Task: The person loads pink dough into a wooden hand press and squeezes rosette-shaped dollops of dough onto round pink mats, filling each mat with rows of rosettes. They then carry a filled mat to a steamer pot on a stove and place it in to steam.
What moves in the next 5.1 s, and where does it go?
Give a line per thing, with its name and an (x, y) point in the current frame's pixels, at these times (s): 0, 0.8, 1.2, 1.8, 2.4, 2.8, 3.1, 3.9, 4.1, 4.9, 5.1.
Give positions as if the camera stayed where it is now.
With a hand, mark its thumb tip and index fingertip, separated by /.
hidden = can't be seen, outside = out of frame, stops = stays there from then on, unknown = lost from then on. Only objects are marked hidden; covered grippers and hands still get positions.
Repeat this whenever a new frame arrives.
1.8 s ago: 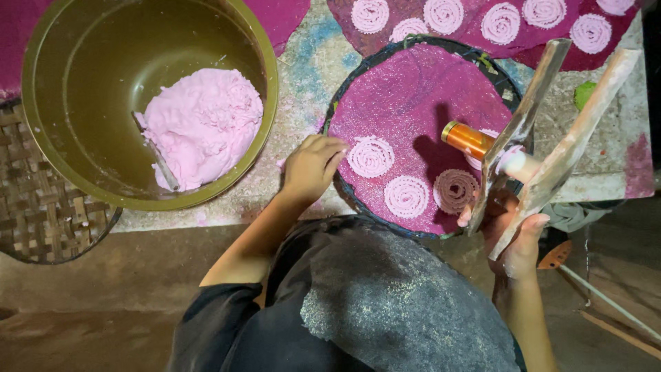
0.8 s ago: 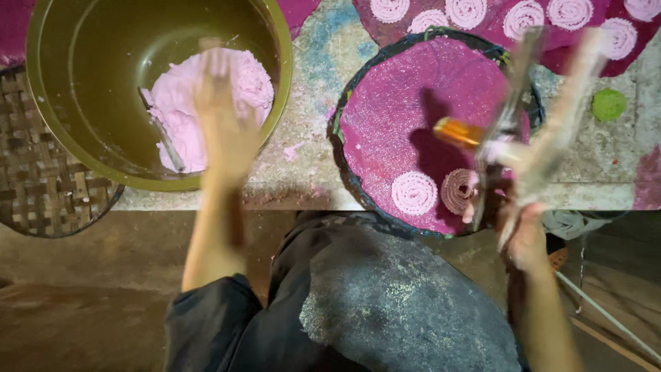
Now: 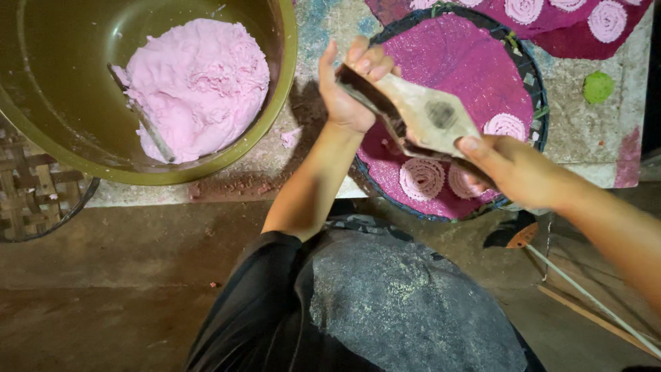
wooden press handle with white plunger: (434, 116) (442, 106) (440, 98) (441, 89) (473, 94) (484, 87) (508, 88) (505, 117) (486, 112) (530, 98) (521, 115)
wooden press handle with copper barrel: (398, 132) (406, 132) (403, 120) (403, 111) (436, 110) (449, 100) (471, 92) (470, 133) (454, 122) (491, 111) (483, 129)
left hand: (328, 39)/(350, 61) (317, 13)/(351, 40) outside/(356, 27) outside/(361, 17) (393, 1)/(444, 11) (420, 114)/(426, 89) (393, 115)/(400, 102) (418, 3)/(444, 45) outside/(432, 40) outside/(463, 18) outside/(453, 34)
right hand: (464, 139)/(477, 184) (482, 142)/(485, 187) (479, 133)/(476, 173) (475, 125)/(467, 157) (506, 132)/(490, 157) (510, 129)/(496, 149) (535, 140)/(501, 157) (533, 148)/(515, 175) (509, 144)/(502, 163) (558, 133)/(543, 140) (553, 148)/(531, 168)

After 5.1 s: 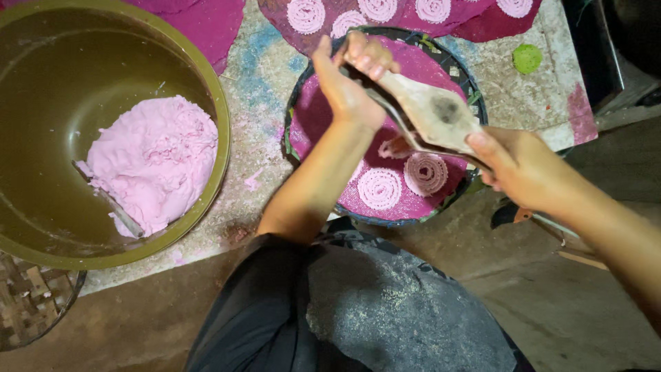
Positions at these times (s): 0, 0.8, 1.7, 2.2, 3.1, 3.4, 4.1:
wooden press handle with white plunger: (436, 112) (442, 88) (451, 90) (452, 78) (555, 126) (420, 247) (159, 326)
wooden press handle with copper barrel: (408, 132) (415, 112) (426, 106) (428, 93) (529, 129) (383, 233) outside
left hand: (328, 34)/(353, 59) (340, 10)/(365, 34) (402, 79)/(423, 78) (399, 115)/(395, 91) (390, 160)/(409, 127) (502, 251)/(502, 244) (42, 275)/(61, 242)
right hand: (473, 134)/(468, 155) (477, 113)/(474, 123) (486, 118)/(493, 139) (480, 113)/(481, 140) (563, 194)/(524, 167) (508, 272)/(519, 205) (217, 288)/(232, 241)

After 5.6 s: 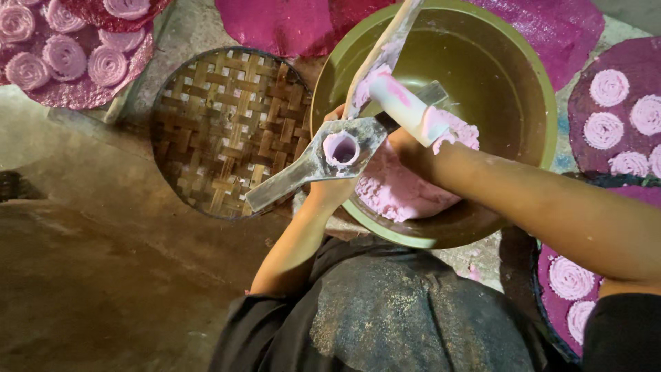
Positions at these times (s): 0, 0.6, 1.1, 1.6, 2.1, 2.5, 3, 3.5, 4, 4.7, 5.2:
wooden press handle with white plunger: (382, 60) (384, 62) (487, 116) (475, 104) (481, 74) (457, 84) (446, 70) (478, 98) (434, 7) outside (560, 189)
wooden press handle with copper barrel: (341, 150) (344, 144) (390, 166) (383, 151) (369, 127) (367, 131) (363, 124) (389, 132) (365, 91) (354, 63) (399, 161)
metal dough spatula: hidden hidden (495, 161) (454, 162) (466, 140) (459, 152) (476, 140) (431, 152) (420, 137) (414, 163) (394, 207)
left hand: (374, 144)/(353, 107) (373, 143)/(355, 104) (413, 174)/(416, 128) (405, 155)/(413, 122) (402, 133)/(406, 108) (407, 144)/(406, 117) (399, 129)/(402, 95) (408, 144)/(416, 113) (382, 92)/(380, 51) (378, 91)/(382, 75) (427, 194)/(436, 153)
right hand: (395, 150)/(399, 145) (417, 232)/(409, 197) (512, 177)/(502, 163) (526, 198)/(521, 183) (574, 186)/(548, 157) (551, 193)/(541, 168) (563, 186)/(553, 170) (455, 172)/(446, 159) (429, 158)/(430, 130) (435, 153)/(437, 110) (523, 198)/(579, 135)

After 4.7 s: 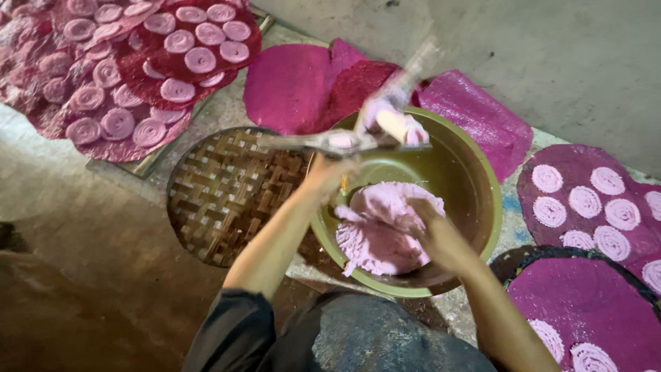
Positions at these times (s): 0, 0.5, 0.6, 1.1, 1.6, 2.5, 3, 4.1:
wooden press handle with white plunger: (398, 91) (475, 220) (432, 267) (393, 235) (596, 301) outside outside (651, 363)
wooden press handle with copper barrel: (341, 143) (371, 211) (368, 223) (354, 230) (547, 246) outside outside (593, 357)
metal dough spatula: (387, 222) (371, 261) stops
round dark tray lined with pink mat: (584, 325) (584, 325) (584, 325) (584, 325) (584, 325) outside (594, 352) (594, 352)
left hand: (359, 164)/(362, 153) (393, 239)/(400, 207) (390, 253)/(392, 226) (375, 276)/(386, 241) (358, 257)/(339, 222) (517, 320)/(506, 293) (601, 325)/(643, 302) (559, 259)/(583, 271)
right hand: (402, 212)/(403, 179) (455, 230)/(477, 180) (434, 282)/(434, 251) (417, 321)/(390, 285) (519, 325)/(514, 285) outside outside outside

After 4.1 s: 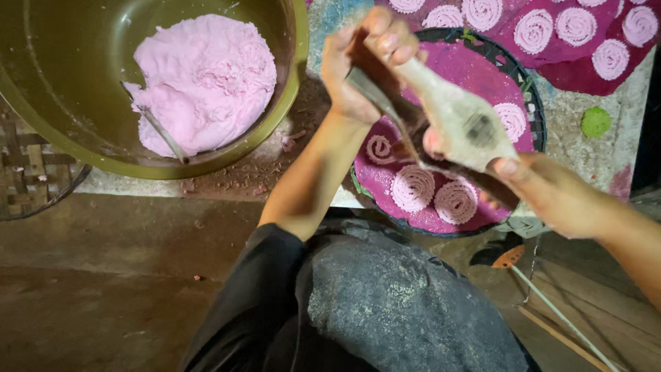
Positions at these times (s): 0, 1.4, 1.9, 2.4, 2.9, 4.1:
wooden press handle with white plunger: (463, 122) (457, 88) (449, 77) (439, 73) (510, 105) (477, 141)
wooden press handle with copper barrel: (411, 139) (413, 103) (407, 92) (395, 79) (459, 110) (437, 150)
left hand: (346, 27)/(373, 33) outside outside (363, 110)/(365, 83) (364, 167)/(369, 149) (399, 39)/(464, 40)
right hand: (503, 160)/(486, 194) (488, 131)/(470, 153) (479, 122)/(449, 139) (478, 120)/(440, 131) (523, 170)/(460, 140) (500, 167)/(462, 191)

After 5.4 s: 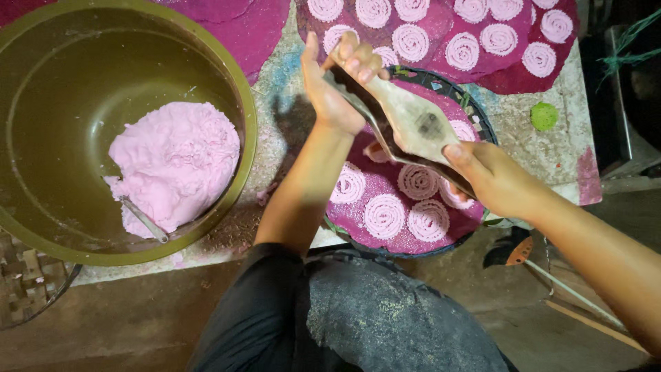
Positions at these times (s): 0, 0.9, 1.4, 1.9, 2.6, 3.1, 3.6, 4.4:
wooden press handle with white plunger: (418, 122) (430, 101) (439, 128) (466, 165) (464, 124) (505, 140) (400, 256) (189, 270)
wooden press handle with copper barrel: (387, 139) (402, 119) (412, 145) (436, 177) (436, 133) (472, 146) (337, 187) (32, 204)
left hand: (312, 36)/(340, 62) (333, 18)/(362, 38) (349, 44)/(373, 65) (363, 104)/(383, 104) (403, 152)/(406, 135) (381, 143)/(386, 140) (405, 263)/(421, 227) (64, 229)/(86, 220)
right hand: (451, 148)/(451, 183) (463, 125)/(461, 149) (468, 151)/(474, 190) (502, 200)/(492, 233) (488, 161)/(464, 182) (517, 201)/(468, 189) (471, 291)/(501, 200) (235, 232)/(233, 201)

